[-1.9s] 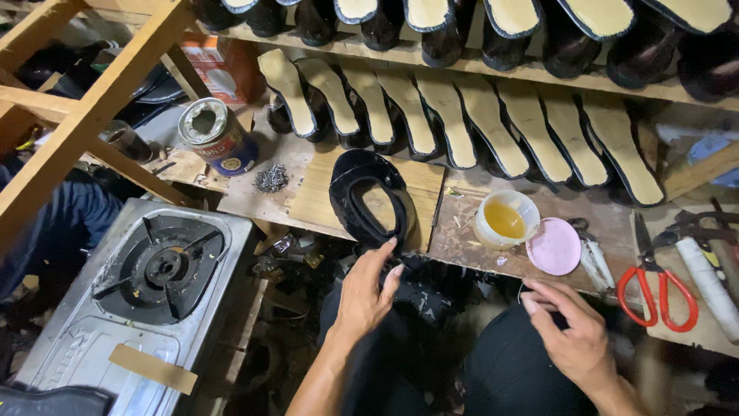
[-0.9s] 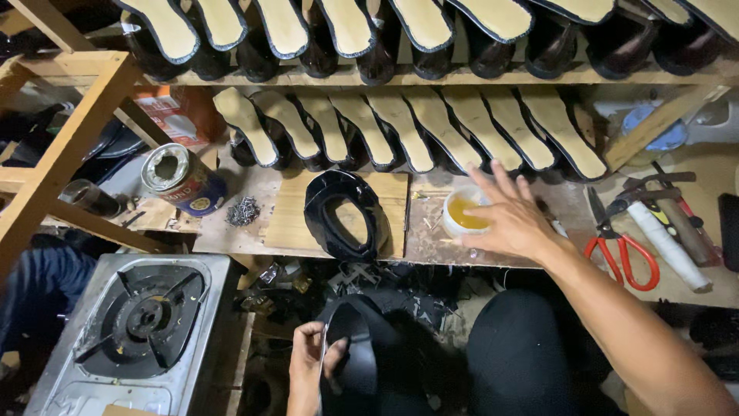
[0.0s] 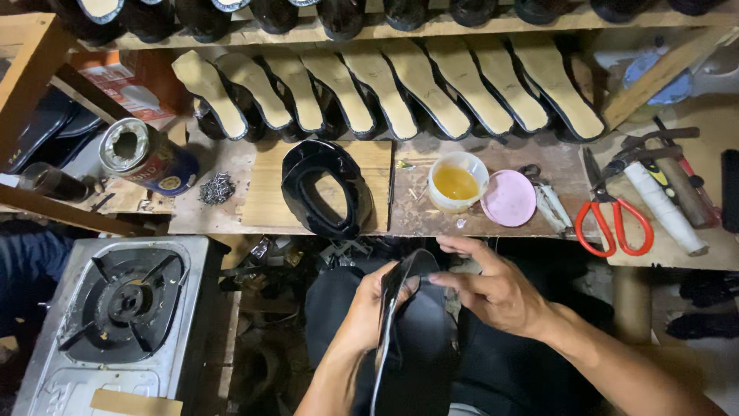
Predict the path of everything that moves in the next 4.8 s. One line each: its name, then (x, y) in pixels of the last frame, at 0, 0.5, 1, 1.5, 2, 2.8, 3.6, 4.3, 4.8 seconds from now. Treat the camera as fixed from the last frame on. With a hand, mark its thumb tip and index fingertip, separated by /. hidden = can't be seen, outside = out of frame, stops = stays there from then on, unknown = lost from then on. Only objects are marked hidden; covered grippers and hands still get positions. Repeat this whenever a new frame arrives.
black leather shoe upper: (413, 335) (403, 335) (397, 332) (390, 322) (390, 315) (368, 304) (355, 299) (348, 310) (372, 324)
left hand: (418, 282)/(417, 285) (391, 273)/(394, 251) (411, 275)/(418, 269) (386, 256)/(392, 254) (412, 296)/(399, 315) (393, 272)/(407, 276) (392, 284)/(403, 308) (379, 263)/(401, 279) (412, 317)/(420, 330)
right hand: (460, 292)/(432, 280) (455, 316)/(440, 294) (453, 285)/(435, 270) (455, 303)/(436, 299) (454, 227)/(457, 198) (455, 320)/(432, 306) (455, 305)/(435, 299) (446, 330)/(430, 320) (457, 318)/(438, 313)

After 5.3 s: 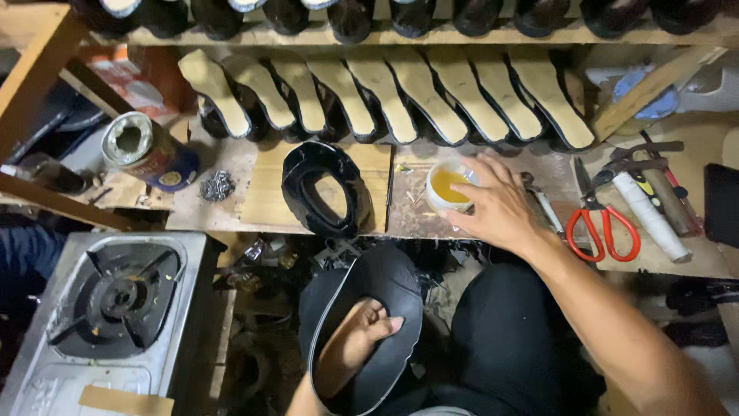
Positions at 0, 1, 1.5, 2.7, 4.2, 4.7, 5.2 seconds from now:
black leather shoe upper: (365, 329) (381, 317) (396, 310) (374, 284) (421, 290) (613, 398) outside
left hand: (398, 316)/(381, 326) (412, 302)/(398, 320) (403, 282)/(408, 288) (402, 270)/(408, 272) (436, 312)/(439, 301) (363, 218)/(352, 206) (359, 214)/(351, 203)
right hand: (445, 218)/(452, 187) (449, 297)/(432, 293) (434, 297)/(426, 258) (448, 306)/(427, 296) (516, 344)/(550, 289) outside (655, 405)/outside

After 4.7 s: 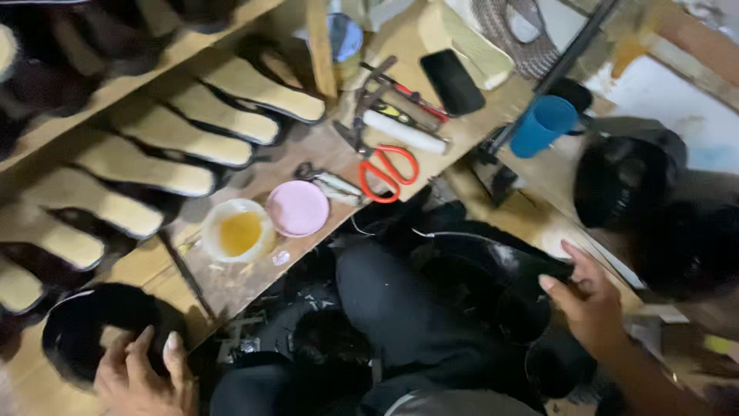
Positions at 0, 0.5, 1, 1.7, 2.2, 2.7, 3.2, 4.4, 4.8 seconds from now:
black leather shoe upper: (491, 277) (519, 302) (525, 300) hidden hidden hidden hidden hidden hidden
black leather shoe upper: (110, 333) (110, 333) (110, 333) (110, 333) (132, 339) (207, 413) outside (312, 406) (308, 396)
left hand: (172, 339)/(149, 339) (171, 333)/(151, 332) (165, 331)/(151, 334) (168, 381)/(133, 364) (177, 392)/(192, 388) outside outside (260, 368)/(252, 349) (258, 345)/(263, 332)
right hand: (543, 282)/(562, 244) (516, 256)/(540, 242) (496, 229)/(510, 232) (468, 273)/(461, 271) (425, 235)/(421, 220) (276, 267)/(263, 237) (266, 263)/(261, 235) (321, 358)/(292, 380) (301, 355)/(274, 338)

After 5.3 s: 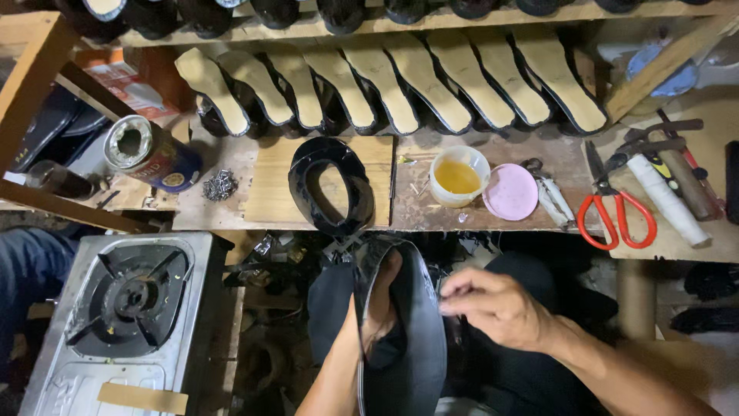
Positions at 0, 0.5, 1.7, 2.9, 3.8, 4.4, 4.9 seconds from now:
black leather shoe upper: (400, 329) (390, 312) (363, 290) (349, 313) (347, 324) (379, 325) (396, 320)
left hand: (397, 255)/(405, 254) (415, 293)/(412, 306) (385, 262)/(396, 265) (387, 269)/(405, 294) (381, 276)/(399, 297) (398, 299)/(401, 325) (422, 300)/(427, 325)
right hand: (457, 308)/(441, 299) (456, 220)/(459, 191) (454, 317)/(439, 291) (447, 331)/(431, 324) (455, 313)/(442, 307) (448, 214)/(457, 186) (455, 286)/(433, 272)

